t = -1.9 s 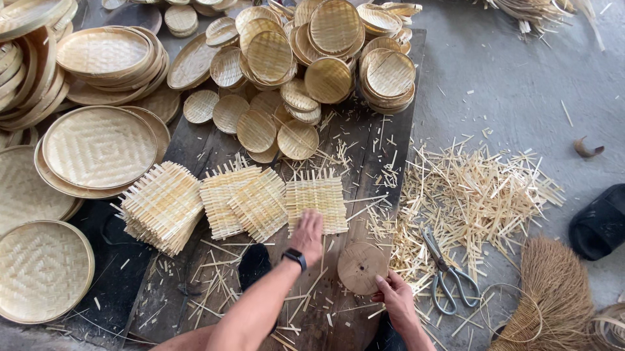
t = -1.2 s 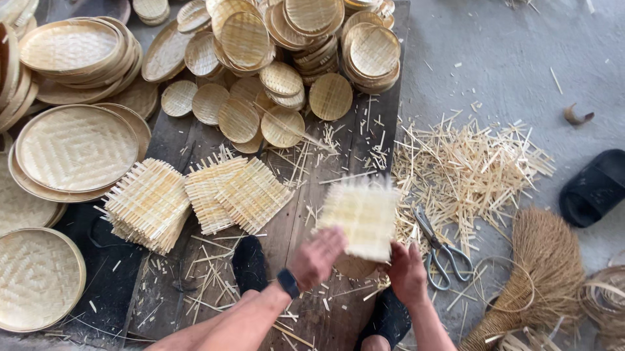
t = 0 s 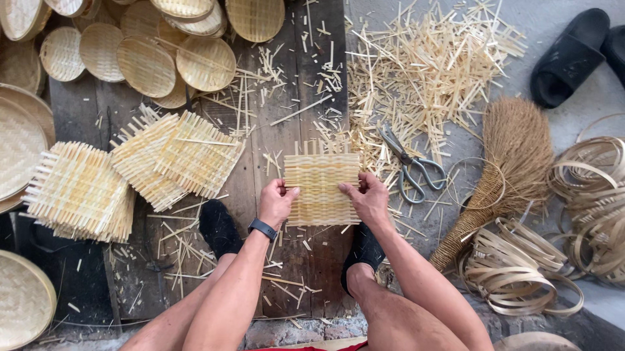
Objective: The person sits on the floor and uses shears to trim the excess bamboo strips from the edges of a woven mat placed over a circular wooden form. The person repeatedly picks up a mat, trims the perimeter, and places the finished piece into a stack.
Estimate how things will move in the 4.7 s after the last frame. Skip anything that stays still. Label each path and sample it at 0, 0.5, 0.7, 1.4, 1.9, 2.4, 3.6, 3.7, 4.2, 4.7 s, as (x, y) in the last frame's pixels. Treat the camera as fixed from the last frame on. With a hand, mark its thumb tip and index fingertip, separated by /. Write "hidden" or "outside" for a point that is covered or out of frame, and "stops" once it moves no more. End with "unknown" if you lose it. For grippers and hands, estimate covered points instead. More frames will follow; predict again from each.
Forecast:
woven bamboo mat: (321, 189) (330, 194) (330, 194) (330, 194) (330, 194) (330, 194) (330, 194) (330, 194) (338, 185) (333, 183)
bamboo strip hoop: (477, 184) (493, 190) (491, 193) outside (348, 322) (317, 255) (337, 188) (338, 185) (339, 179) (334, 178)
left hand: (297, 189)/(292, 183) (292, 189)/(274, 177) (316, 189)/(312, 182) (330, 199)/(358, 243) (309, 183)/(326, 227) (287, 177)/(294, 191) (312, 176)/(309, 173) (313, 175)/(308, 173) (313, 168)/(309, 166) (308, 164)/(304, 159)
right hand: (341, 185)/(351, 181) (455, 207)/(463, 200) (459, 212)/(462, 212) (353, 255)/(353, 242) (332, 222)/(334, 216) (369, 173)/(351, 190) (363, 176)/(368, 172) (365, 175)/(369, 171) (366, 169)/(370, 164) (360, 163)/(366, 158)

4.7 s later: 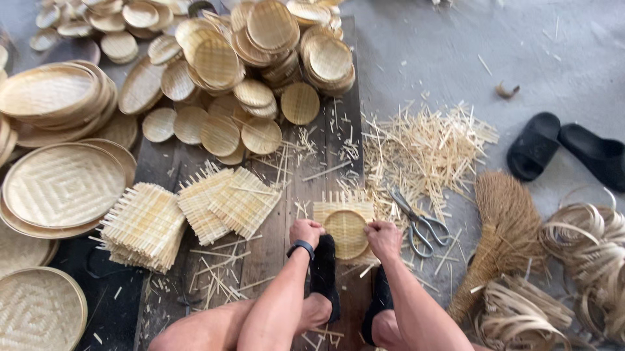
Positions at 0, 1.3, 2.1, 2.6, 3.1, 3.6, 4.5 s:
woven bamboo mat: (345, 230) (355, 238) (353, 233) (351, 237) (347, 243) (364, 228) (352, 216)
bamboo strip hoop: (345, 234) (353, 240) (352, 235) (349, 241) (346, 246) (360, 233) (348, 237)
small pale stone block: hidden hidden hidden hidden hidden (410, 279) (354, 245)
large metal shears: (417, 221) (417, 221) (417, 221) (417, 221) (417, 221) (417, 221) (419, 240)
left hand: (322, 230)/(318, 226) (347, 217)/(350, 216) (349, 210)/(349, 209) (346, 214)/(345, 214) (340, 219)/(342, 218) (355, 225)/(354, 218) (361, 249)/(355, 231)
right hand: (365, 227)/(370, 224) (343, 251)/(342, 260) (341, 251)/(343, 254) (357, 238)/(361, 245) (359, 226)/(364, 232) (447, 220)/(460, 221) (422, 266)/(421, 260)

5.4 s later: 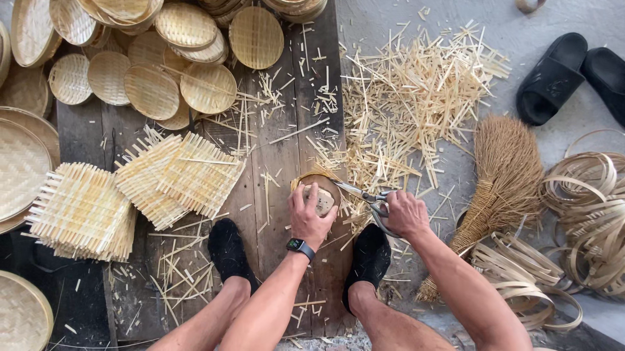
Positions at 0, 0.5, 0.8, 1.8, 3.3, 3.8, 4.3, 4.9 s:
woven bamboo mat: (314, 187) (312, 193) (321, 198) (323, 200) (321, 202) (321, 204) (318, 204) (320, 211)
bamboo strip hoop: (316, 197) (314, 199) (319, 200) (322, 201) (321, 203) (321, 205) (318, 205) (320, 211)
round wooden disc form: (317, 193) (316, 199) (321, 200) (324, 203) (322, 204) stops
small pale stone block: (319, 200) (318, 202) (316, 197) (324, 198) (323, 207) (323, 209) (320, 210) (318, 215)
large metal shears: (371, 200) (363, 195) (367, 195) (371, 195) (359, 196) (358, 196) (355, 195) (411, 170)
left hand: (334, 210)/(316, 184) (325, 217)/(325, 188) (329, 215)/(306, 185) (314, 212)/(324, 184) (331, 216)/(320, 190) (318, 223)/(329, 199) (320, 225)/(330, 207) (308, 189)/(303, 188)
right hand: (381, 210)/(393, 201) (377, 202)/(389, 194) (380, 199)/(389, 195) (382, 203)/(394, 193) (367, 206)/(385, 193) (373, 208)/(384, 194) (361, 207)/(379, 192) (391, 201)/(407, 187)

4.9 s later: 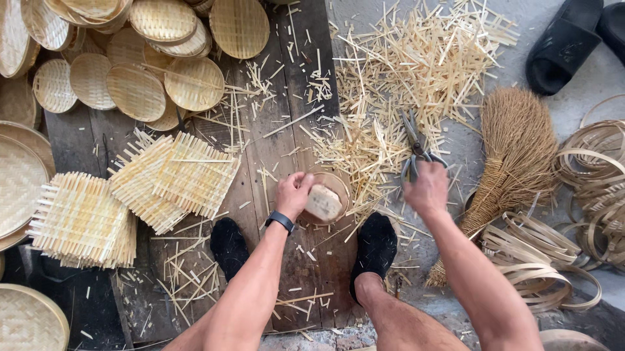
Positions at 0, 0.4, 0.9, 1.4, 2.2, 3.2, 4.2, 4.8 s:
woven bamboo mat: (197, 175) (197, 175) (197, 175) (197, 175) (197, 175) (197, 175) (285, 182) (317, 197)
round wooden disc form: (325, 196) (334, 203) (325, 205) (325, 206) (346, 215) (321, 204) (316, 212) hidden
small pale stone block: (323, 203) (330, 215) (322, 202) (323, 204) (338, 214) hidden hidden hidden
left hand: (312, 177)/(307, 176) (323, 188)/(322, 181) (302, 206)/(312, 206) (304, 213)/(312, 211) (322, 197)/(324, 188) (302, 195)/(298, 189) (285, 222)/(285, 197) (296, 199)/(291, 195)
right hand: (398, 185)/(415, 169) (345, 193)/(346, 189) (346, 206)/(348, 206) (342, 215)/(342, 218) (338, 226)/(349, 213) (345, 199)/(339, 196) (359, 189)/(347, 192) (344, 196)/(345, 191)

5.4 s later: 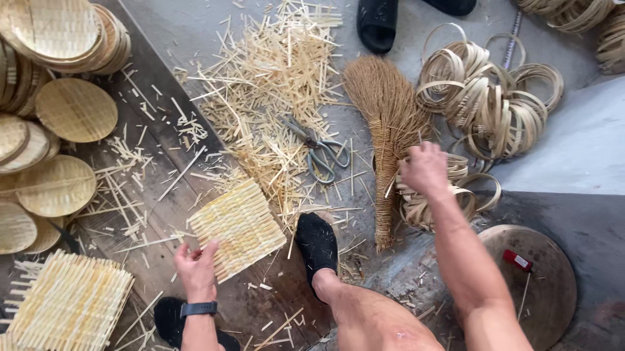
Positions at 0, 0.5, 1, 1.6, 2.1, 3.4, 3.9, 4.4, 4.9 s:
bamboo strip hoop: hidden (387, 137) (273, 227) (287, 282) (268, 262) (262, 250) (248, 220) stops
left hand: (213, 243)/(188, 241) (211, 227)/(204, 219) (245, 214)/(256, 208) (234, 218)/(255, 254) (227, 221)/(249, 235) (229, 223)/(223, 234) (218, 231)/(216, 228) (221, 226)/(217, 227) (224, 227)/(219, 227)
right hand: (399, 164)/(409, 155) (372, 167)/(374, 177) (264, 211)/(262, 192) (272, 252)/(263, 247) (255, 233)/(253, 222) (253, 214)/(277, 220) (272, 205)/(278, 197) (265, 201)/(268, 195) (263, 198)/(266, 195)

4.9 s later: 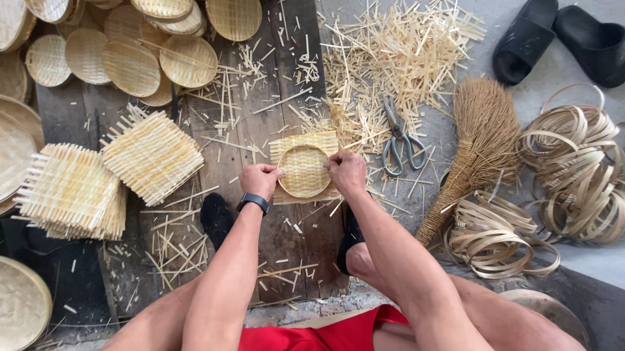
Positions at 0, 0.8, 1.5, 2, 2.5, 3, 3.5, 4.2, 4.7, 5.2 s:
woven bamboo mat: (305, 168) (300, 172) (309, 167) (305, 166) (303, 167) (311, 159) (304, 168) (308, 155) stops
bamboo strip hoop: (305, 172) (303, 174) (311, 174) (308, 172) (306, 175) (312, 161) (299, 177) (306, 168) stops
round wooden disc form: hidden hidden hidden hidden hidden hidden (300, 177) (307, 166) stops
small pale stone block: hidden hidden hidden (366, 205) (366, 205) (366, 205) (298, 179) (307, 175) stops
large metal shears: (398, 137) (398, 137) (398, 137) (398, 137) (398, 137) (398, 137) (399, 143) (391, 171) (357, 176) (359, 170)
left hand: (279, 171)/(274, 170) (279, 167)/(275, 166) (301, 152)/(298, 144) (303, 141)/(303, 143) (303, 143)/(300, 149) (303, 164)/(302, 152) (308, 192)/(291, 167) (319, 185)/(304, 154) (319, 181)/(297, 149) (316, 185)/(303, 149)
right hand: (327, 162)/(330, 162) (325, 165)/(330, 162) (314, 182)/(320, 193) (308, 184)/(307, 197) (317, 151)/(327, 163) (419, 120)/(428, 128) (398, 173)/(413, 159) (377, 192)/(387, 187) (370, 186)/(378, 178) (372, 172)/(381, 169)

